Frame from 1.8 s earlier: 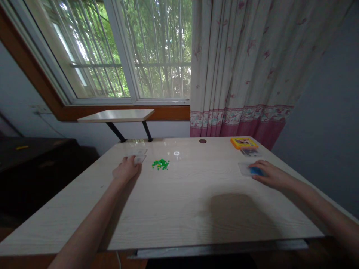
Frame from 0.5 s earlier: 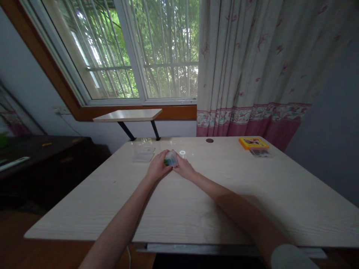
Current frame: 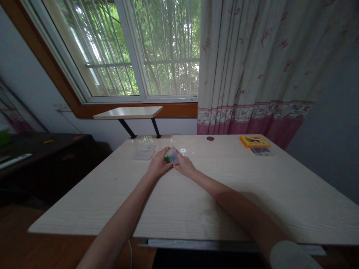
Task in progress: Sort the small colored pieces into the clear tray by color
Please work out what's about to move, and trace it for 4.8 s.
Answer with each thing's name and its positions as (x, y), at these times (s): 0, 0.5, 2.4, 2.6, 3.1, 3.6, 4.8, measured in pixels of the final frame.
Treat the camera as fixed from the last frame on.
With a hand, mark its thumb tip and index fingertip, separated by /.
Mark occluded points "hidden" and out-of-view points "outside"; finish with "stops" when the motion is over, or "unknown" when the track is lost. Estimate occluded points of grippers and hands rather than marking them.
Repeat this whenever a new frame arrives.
clear plastic box: (172, 155) (172, 157) (169, 152) (153, 156) (132, 171) (138, 167) (139, 162)
clear plastic box: (262, 151) (262, 151) (262, 151) (262, 151) hidden hidden (178, 153)
small dark brown pieces: (261, 150) (261, 150) (261, 150) (261, 150) hidden hidden (178, 156)
left hand: (172, 162)/(170, 149) (173, 163)/(170, 149) (167, 155)/(165, 151) (158, 154)/(156, 153) (128, 166)/(118, 165) (137, 170)/(133, 166) (179, 163)/(179, 146)
right hand: (175, 165)/(174, 147) (175, 165)/(174, 147) (180, 161)/(175, 148) (199, 154)/(194, 145) unknown

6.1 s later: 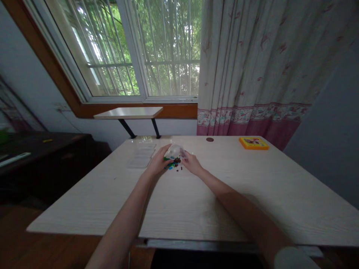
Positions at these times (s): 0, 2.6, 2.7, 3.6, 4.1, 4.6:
clear plastic box: (176, 153) hidden (125, 178) (130, 173) stops
yellow box with picture lid: (254, 143) (248, 146) (244, 147) (224, 158) (181, 143) (178, 147)
right hand: (184, 160)/(179, 150) (251, 153)/(249, 147) (246, 154)/(243, 150) (227, 167)/(219, 148) (178, 156)/(186, 133) (174, 164)/(181, 137)

